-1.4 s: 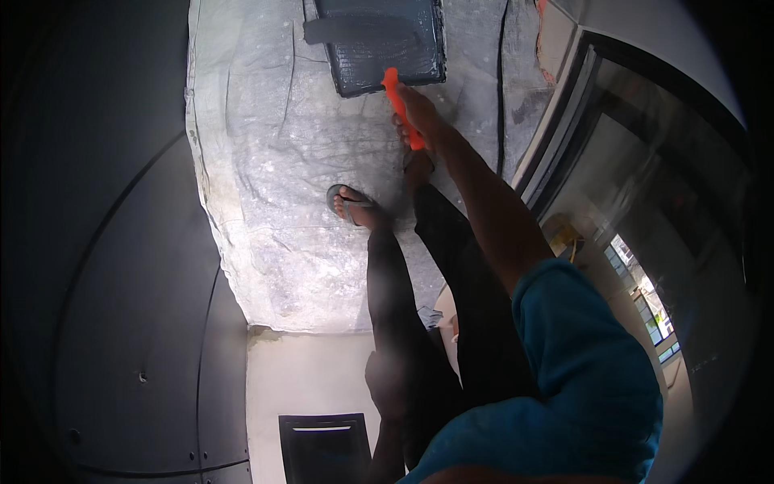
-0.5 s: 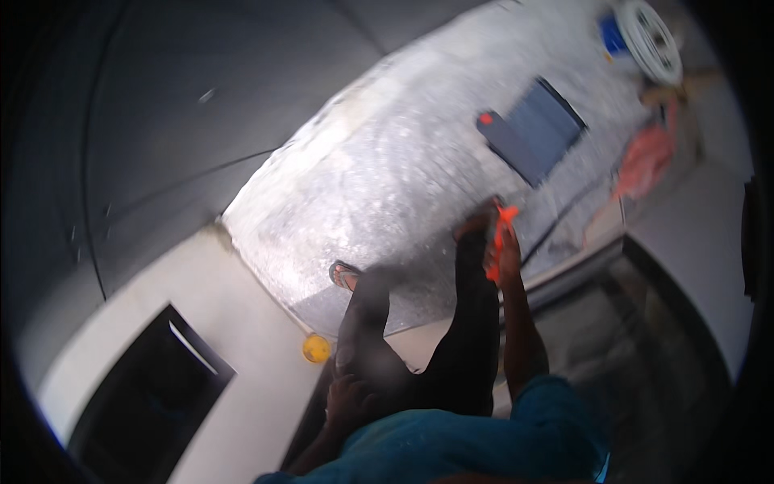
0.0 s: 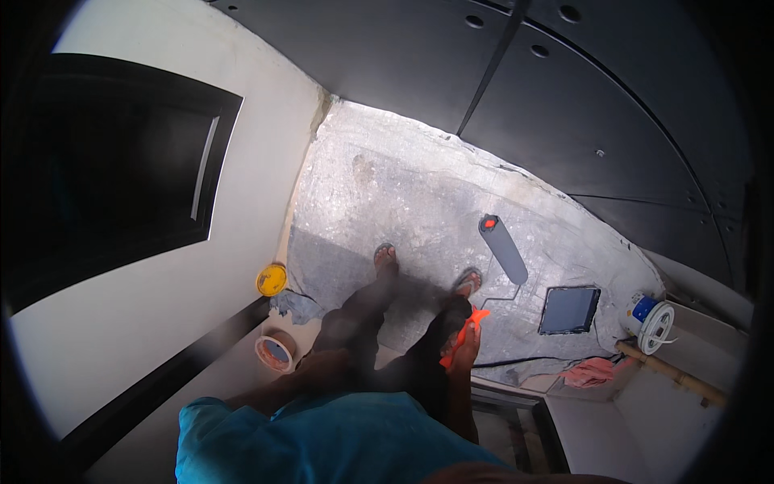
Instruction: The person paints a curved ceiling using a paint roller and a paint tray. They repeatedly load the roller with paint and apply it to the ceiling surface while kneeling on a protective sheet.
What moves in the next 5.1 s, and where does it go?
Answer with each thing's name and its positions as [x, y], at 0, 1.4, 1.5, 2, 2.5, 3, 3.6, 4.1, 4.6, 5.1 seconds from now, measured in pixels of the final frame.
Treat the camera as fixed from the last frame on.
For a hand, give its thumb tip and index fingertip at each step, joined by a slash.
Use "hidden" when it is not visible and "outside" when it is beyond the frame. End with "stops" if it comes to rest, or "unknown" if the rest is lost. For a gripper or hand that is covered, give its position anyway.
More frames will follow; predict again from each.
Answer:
paint roller with orange handle: [480, 313] [340, 155] [331, 129] [291, 59] [281, 47] [311, 66] [343, 113] [352, 130] [352, 127] [338, 122]
left hand: [350, 376]/[346, 372] [303, 208]/[300, 199] [306, 188]/[304, 183] [315, 155]/[314, 153] [315, 153]/[314, 152] [309, 157]/[308, 155] [301, 161]/[301, 158] stops
right hand: [472, 324]/[465, 320] [325, 170]/[332, 166] [317, 145]/[323, 137] [284, 75]/[292, 66] [277, 60]/[284, 56] [302, 79]/[310, 76] [333, 122]/[337, 124] [344, 136]/[345, 142] [345, 132]/[345, 138] [329, 130]/[332, 134]

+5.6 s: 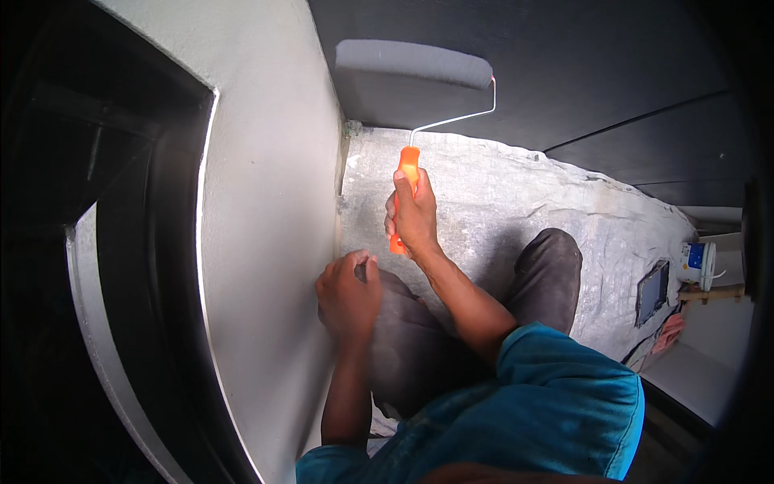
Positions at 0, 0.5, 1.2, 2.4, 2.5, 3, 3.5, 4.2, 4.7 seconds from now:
paint roller with orange handle: [410, 151] [408, 164] [427, 23] [496, 47] [484, 87] [456, 168] [447, 171] [509, 156] [620, 50]
left hand: [371, 262]/[364, 257] [373, 263]/[365, 258] [375, 248]/[369, 244] [376, 246]/[372, 243] [373, 249]/[367, 246] [378, 256]/[371, 253] [376, 264]/[370, 261] [380, 253]/[375, 251] [378, 241]/[373, 240]
right hand: [396, 172]/[394, 179] [397, 180]/[396, 187] [398, 59]/[398, 60] [489, 79]/[469, 83] [477, 116]/[464, 118] [449, 183]/[442, 191] [440, 183]/[436, 192] [504, 174]/[489, 178] [618, 73]/[588, 71]

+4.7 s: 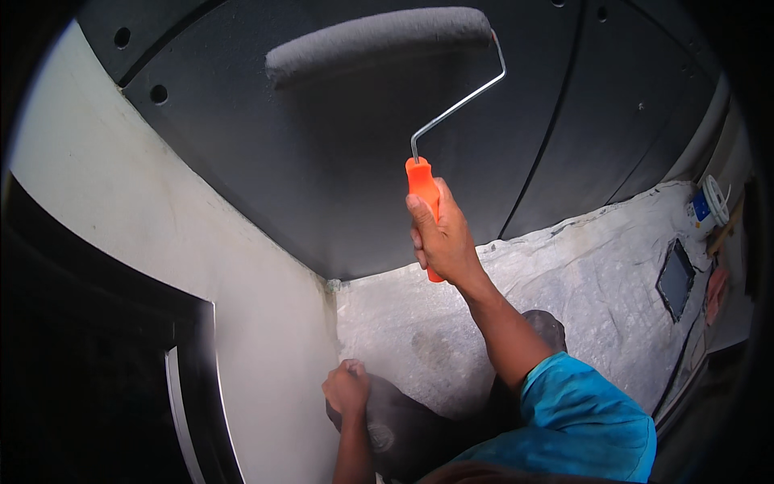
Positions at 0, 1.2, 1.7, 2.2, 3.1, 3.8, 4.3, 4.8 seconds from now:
paint roller with orange handle: [417, 163] [452, 242] [449, 283] [450, 282] [512, 124] [532, 96] [507, 241] [485, 271]
right hand: [410, 193]/[409, 198] [448, 265]/[447, 271] [447, 297]/[447, 307] [448, 292]/[450, 303] [513, 147]/[497, 160] [538, 116]/[513, 133] [509, 258]/[500, 268] [485, 283]/[482, 292]

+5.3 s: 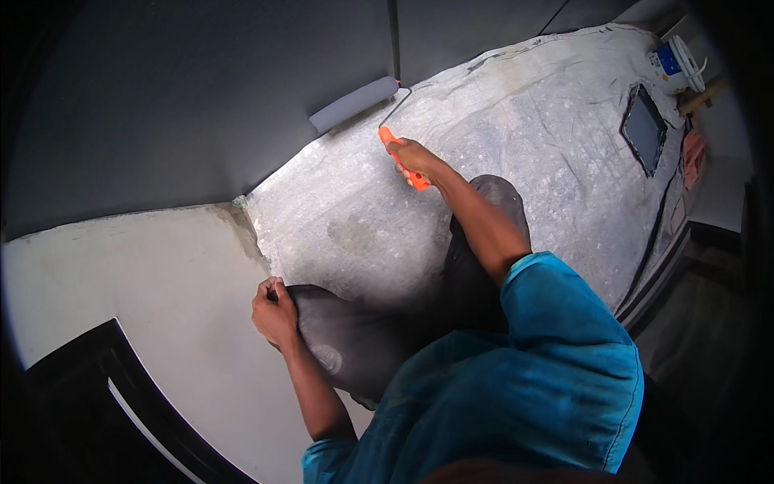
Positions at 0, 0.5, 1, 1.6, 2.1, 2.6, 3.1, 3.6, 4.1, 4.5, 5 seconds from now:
paint roller with orange handle: [385, 131] [388, 125] [393, 69] hidden hidden [404, 52] [413, 137] [379, 190] [460, 96] hidden hidden
left hand: [277, 280]/[273, 281] [278, 272]/[275, 275] [274, 270]/[272, 276] [276, 261]/[275, 267] [271, 264]/[269, 269] [276, 262]/[276, 266] [275, 257]/[273, 261] [276, 259]/[277, 262] [274, 260]/[275, 262] [276, 264]/[271, 262] [284, 265]/[280, 263]
right hand: [386, 144]/[389, 153] [392, 139]/[392, 149] [401, 93]/[392, 103] outside outside [410, 73]/[401, 91] [420, 157]/[417, 168] [383, 209]/[388, 213] [452, 122]/[456, 99] unknown

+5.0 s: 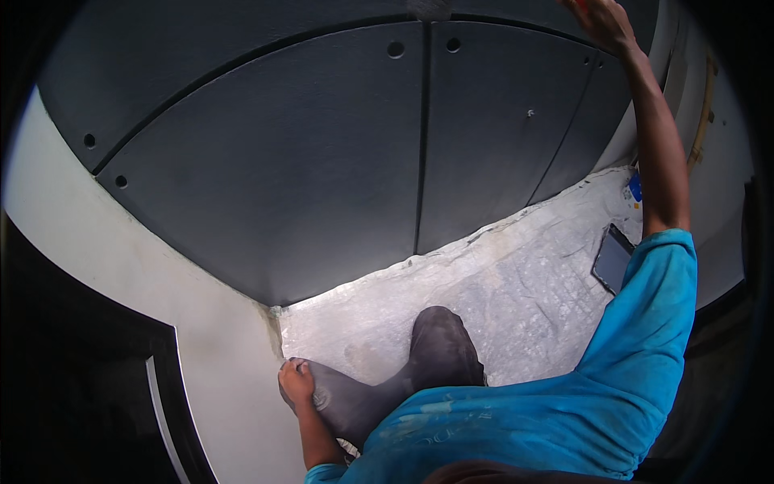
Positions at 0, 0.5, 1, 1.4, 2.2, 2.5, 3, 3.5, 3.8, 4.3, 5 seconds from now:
paint roller with orange handle: [568, 2] outside outside outside outside outside [530, 207] [508, 143] [506, 112] [487, 206] [467, 271]
left hand: [305, 365]/[302, 363] [305, 365]/[302, 363] [306, 362]/[304, 361] [310, 358]/[307, 357] [304, 359]/[304, 357] [307, 364]/[304, 363] [338, 345]/[332, 339] [450, 329]/[444, 317] [474, 312]/[467, 304] [450, 316]/[443, 307] [434, 326]/[435, 309]
right hand: outside outside outside outside outside outside [525, 213]/[526, 211] [514, 149]/[501, 159] [512, 116]/[496, 126] [490, 210]/[481, 218] [467, 273]/[466, 283]

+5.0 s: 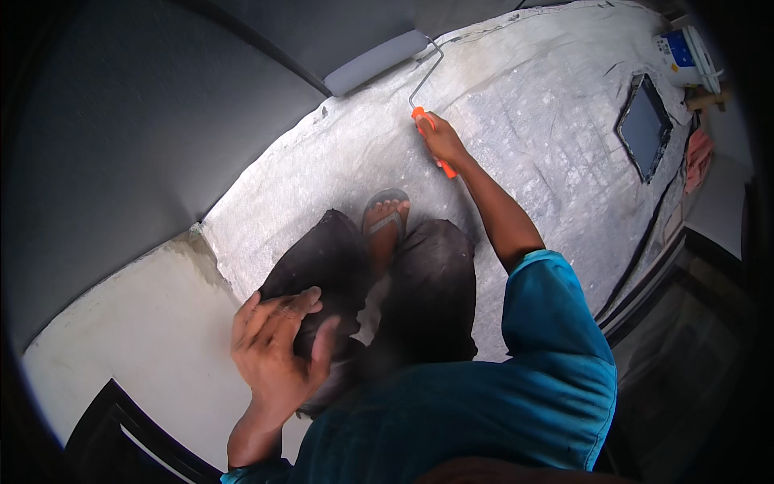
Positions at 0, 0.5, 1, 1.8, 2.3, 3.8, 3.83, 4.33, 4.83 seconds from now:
paint roller with orange handle: [418, 113] [415, 114] [417, 107] [409, 118] [403, 63] hidden hidden [320, 48] [365, 140]
left hand: [322, 319]/[314, 294] [330, 316]/[321, 290] [333, 313]/[321, 290] [331, 313]/[319, 290] [339, 309]/[326, 281] [356, 303]/[339, 276] [356, 301]/[340, 274] [370, 305]/[360, 276] [375, 318]/[362, 290]
right hand: [418, 117]/[420, 132] [414, 120]/[418, 134] [416, 113]/[417, 126] [408, 122]/[411, 135] [402, 81]/[396, 83] unknown

